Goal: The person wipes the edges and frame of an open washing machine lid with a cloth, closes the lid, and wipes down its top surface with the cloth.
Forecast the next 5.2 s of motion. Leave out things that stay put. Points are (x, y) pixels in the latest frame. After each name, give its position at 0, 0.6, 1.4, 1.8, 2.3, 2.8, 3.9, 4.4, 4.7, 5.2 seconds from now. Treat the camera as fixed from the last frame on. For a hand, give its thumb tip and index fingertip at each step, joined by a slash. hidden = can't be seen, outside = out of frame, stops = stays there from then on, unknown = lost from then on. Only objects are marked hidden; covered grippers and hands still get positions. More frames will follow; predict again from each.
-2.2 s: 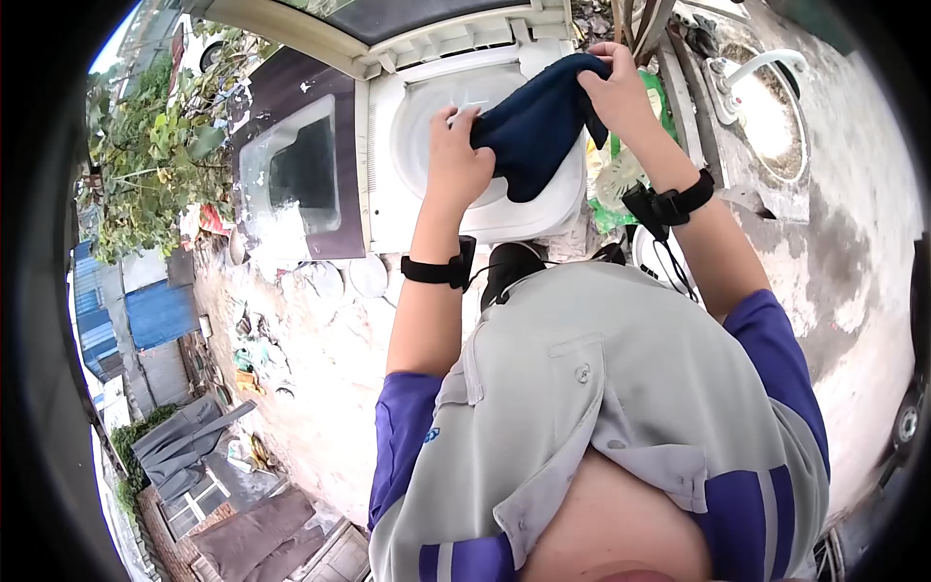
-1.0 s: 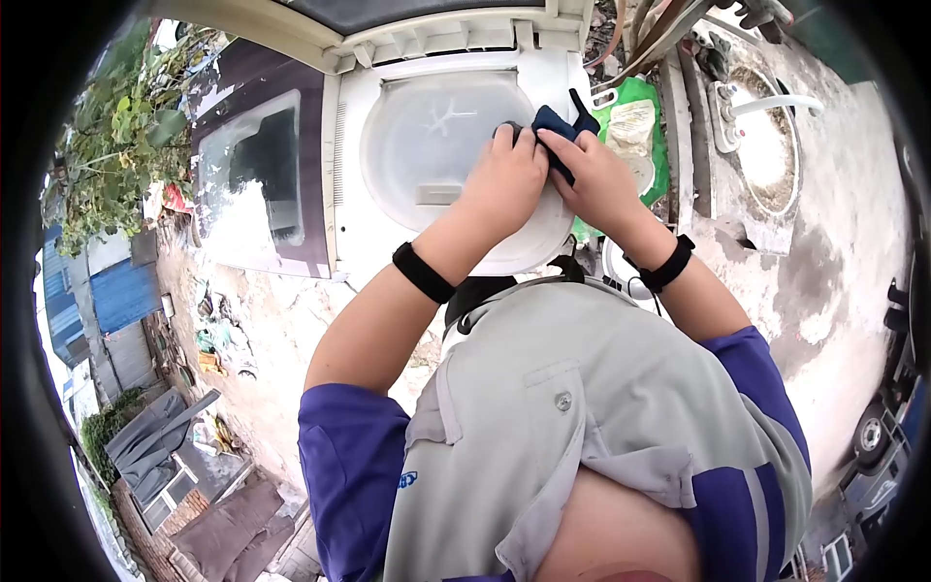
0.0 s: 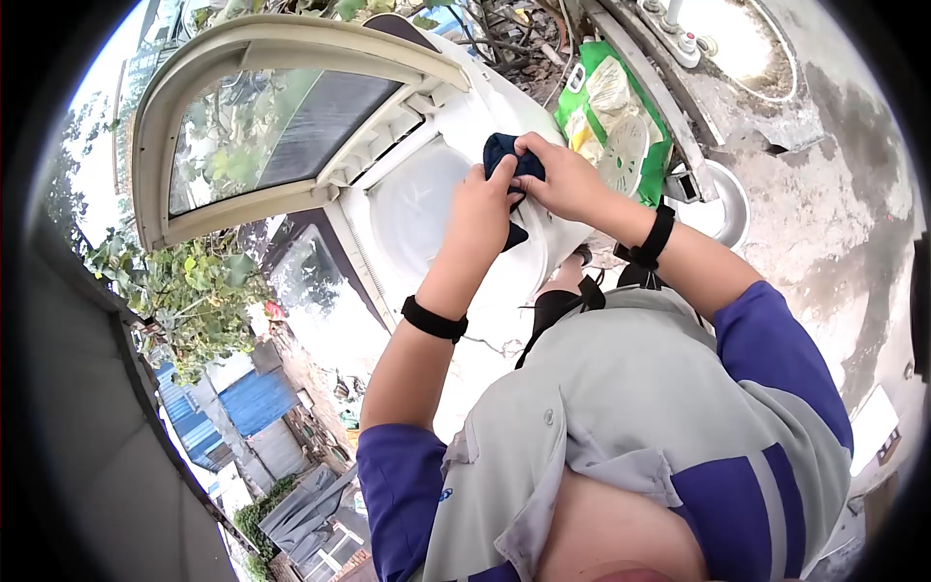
dark blue cloth: (509, 160) (536, 215) (481, 96) (521, 245) (437, 328) (456, 290) (360, 253) (374, 215) (347, 182) (392, 199)
beige-framed washing machine lid with window: (276, 134) (276, 134) (276, 134) (276, 134) (276, 134) (276, 134) (276, 134) (276, 134) (276, 134) (360, 185)
left hand: (511, 197)/(509, 162) (537, 246)/(536, 213) (479, 124)/(471, 95) (528, 286)/(527, 252) (460, 340)/(446, 328) (473, 306)/(459, 302) (402, 268)/(391, 264) (378, 238)/(364, 224) (360, 201)/(341, 181) (341, 210)/(324, 196)
right hand: (517, 181)/(521, 150) (549, 235)/(549, 212) (488, 99)/(480, 77) (548, 262)/(543, 247) (465, 322)/(448, 325) (475, 279)/(463, 275) (368, 254)/(366, 248) (382, 204)/(368, 190) (366, 190)/(351, 173) (363, 189)/(347, 183)

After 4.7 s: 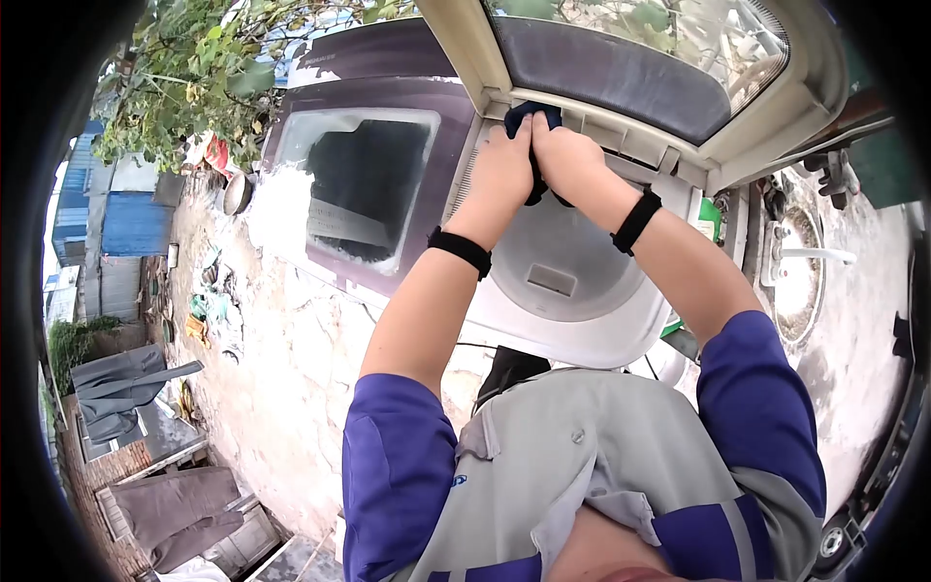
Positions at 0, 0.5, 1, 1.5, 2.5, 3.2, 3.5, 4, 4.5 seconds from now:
dark blue cloth: (534, 125) (576, 191) (539, 139) (542, 136) (592, 112) (594, 192) (591, 143) (606, 145) (628, 160)
beige-framed washing machine lid with window: (637, 61) (543, 147) (636, 55) (635, 45) (631, 28) (624, 46) (624, 46) (604, 61) (598, 60)
left hand: (524, 152)/(526, 117) (534, 148)/(521, 115) (506, 142)/(507, 82) (512, 136)/(514, 72) (532, 115)/(535, 45) (536, 177)/(558, 155) (570, 151)/(571, 120) (585, 135)/(584, 77) (595, 142)/(590, 87)
right hand: (546, 152)/(546, 123) (549, 150)/(541, 128) (560, 153)/(552, 133) (559, 145)/(547, 123) (649, 100)/(631, 71) (628, 166)/(629, 157) (613, 174)/(613, 142) (634, 162)/(629, 147) (666, 177)/(665, 163)

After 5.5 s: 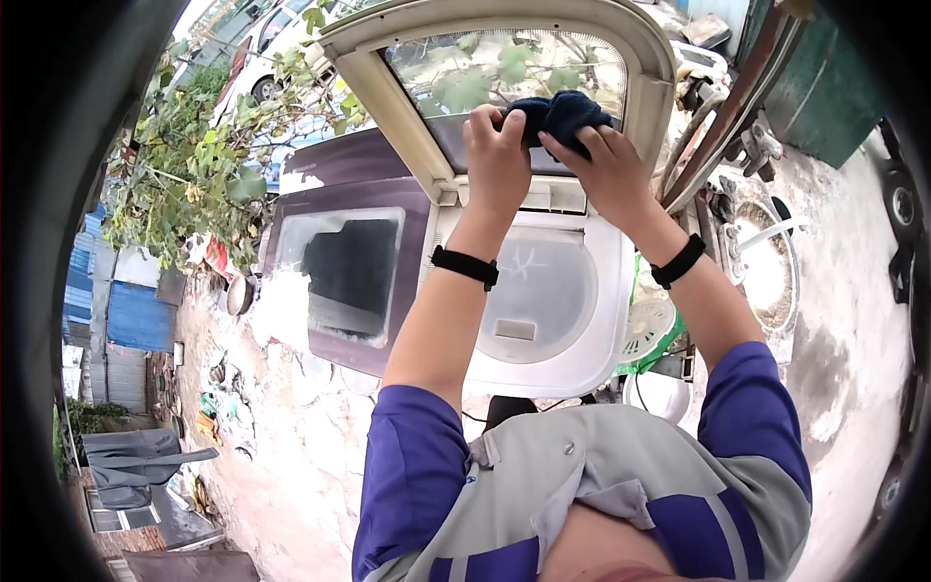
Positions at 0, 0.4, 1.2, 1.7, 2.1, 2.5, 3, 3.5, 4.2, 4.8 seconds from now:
dark blue cloth: (560, 119) (526, 63) (586, 68) (428, 60) (439, 116) (456, 151) (464, 156) (607, 194) (641, 85) (463, 33)
left hand: (519, 140)/(524, 120) (483, 88)/(484, 70) (551, 68)/(559, 45) (409, 89)/(407, 68) (470, 158)/(463, 147) (470, 171)/(466, 166) (464, 176)/(459, 170) (579, 189)/(585, 184) (606, 93)/(615, 69) (454, 54)/(435, 43)
right hand: (586, 160)/(548, 139) (555, 91)/(513, 69) (590, 116)/(572, 66) (460, 82)/(407, 66) (453, 144)/(430, 139) (463, 148)/(435, 149) (490, 172)/(457, 163) (620, 212)/(612, 180) (666, 140)/(652, 84) (529, 81)/(485, 46)

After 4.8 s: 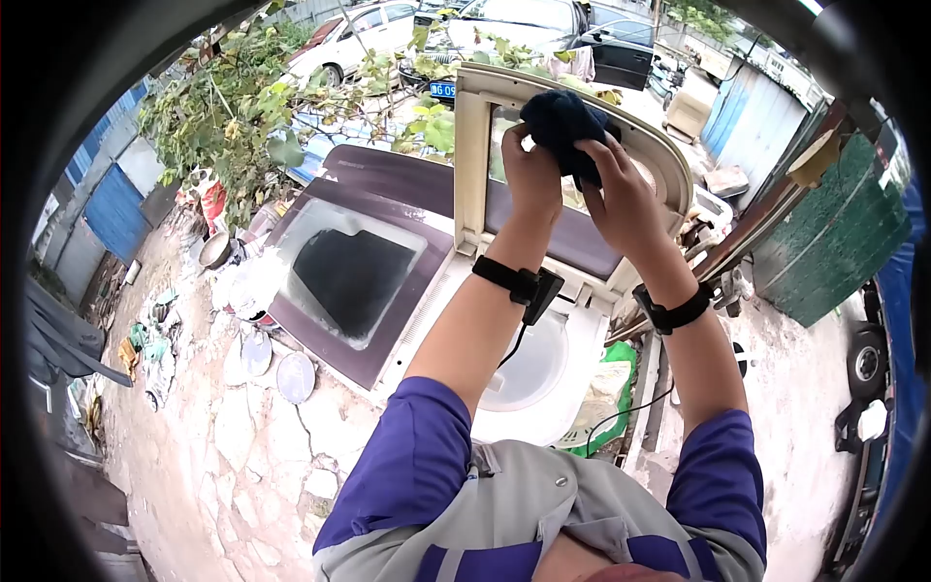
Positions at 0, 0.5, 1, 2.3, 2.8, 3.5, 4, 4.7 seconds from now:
dark blue cloth: (564, 128) (473, 150) (460, 227) (458, 218) (455, 160) (459, 189) (466, 220) (552, 272)
left hand: (547, 139)/(536, 123) (449, 187)/(444, 169) (452, 242)/(444, 234) (449, 235)/(444, 222) (440, 161)/(441, 148) (444, 208)/(453, 185) (456, 235)/(462, 219) (541, 264)/(536, 252)
right hand: (593, 183)/(580, 147) (501, 180)/(485, 159) (470, 236)/(474, 224) (452, 237)/(467, 213) (454, 181)/(462, 182) (457, 221)/(472, 193) (467, 248)/(468, 247) (559, 286)/(566, 283)

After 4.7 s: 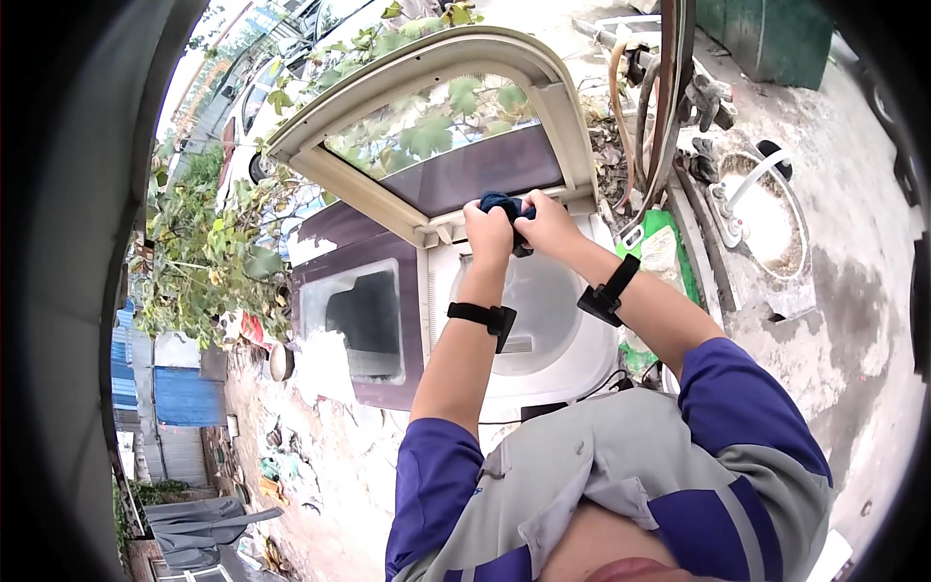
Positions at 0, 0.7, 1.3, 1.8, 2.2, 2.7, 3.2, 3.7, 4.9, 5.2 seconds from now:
dark blue cloth: (506, 212) (587, 198) (580, 185) (570, 140) (582, 203) (554, 116) (582, 119) (574, 121) (597, 195) (571, 126)
left hand: (491, 212)/(483, 203) (570, 190)/(585, 189) (563, 174)/(583, 164) (568, 143)/(577, 135) (579, 201)/(585, 205) (550, 105)/(560, 108) (571, 111)/(576, 99) (552, 99)/(539, 114) (576, 178)/(562, 182) (543, 108)/(522, 120)
right hand: (517, 222)/(525, 213) (593, 211)/(596, 167) (597, 198)/(582, 174) (589, 158)/(564, 125) (583, 212)/(578, 186) (562, 123)/(552, 94) (600, 147)/(600, 119) (574, 146)/(578, 121) (600, 199)/(603, 186) (586, 131)/(584, 109)

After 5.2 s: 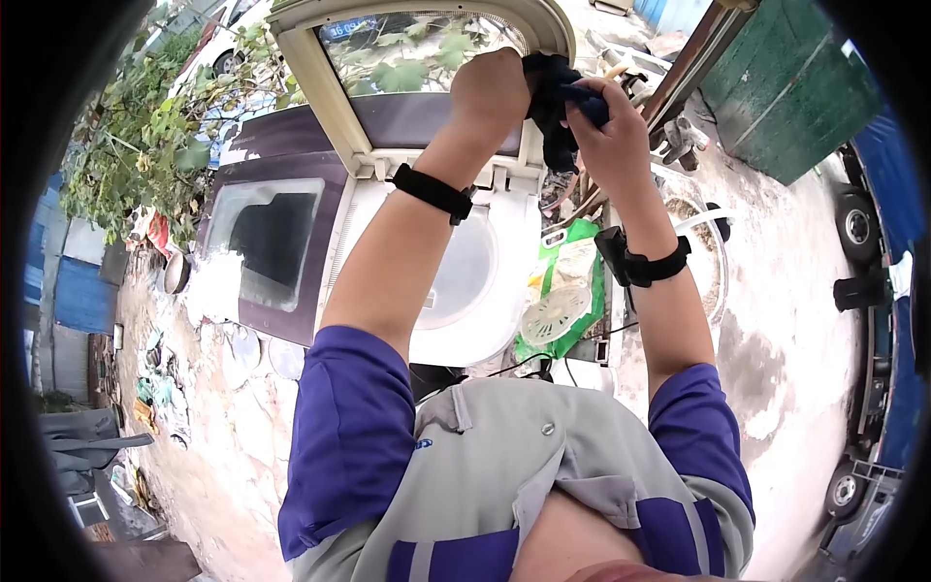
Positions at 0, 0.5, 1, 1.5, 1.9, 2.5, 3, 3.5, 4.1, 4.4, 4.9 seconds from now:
dark blue cloth: (557, 102) (544, 154) (541, 184) (531, 192) (504, 192) (506, 206) (507, 198) (507, 208) (557, 141) (568, 119) (567, 75)
left hand: (537, 78)/(512, 81) (533, 139)/(507, 143) (520, 167)/(512, 167) (517, 222)/(507, 205) (505, 212)/(491, 203) (504, 213)/(492, 200) (502, 211)/(491, 199) (500, 208)/(494, 198) (550, 139)/(540, 124) (558, 121)/(548, 106) (560, 70)/(553, 61)
right hand: (571, 109)/(577, 91) (563, 168)/(567, 149) (548, 198)/(552, 161) (534, 204)/(547, 157) (518, 192)/(529, 155) (526, 186)/(525, 168) (530, 195)/(525, 176) (524, 210)/(529, 183) (573, 118)/(581, 103) (582, 96)/(591, 79) (583, 39)/(591, 23)

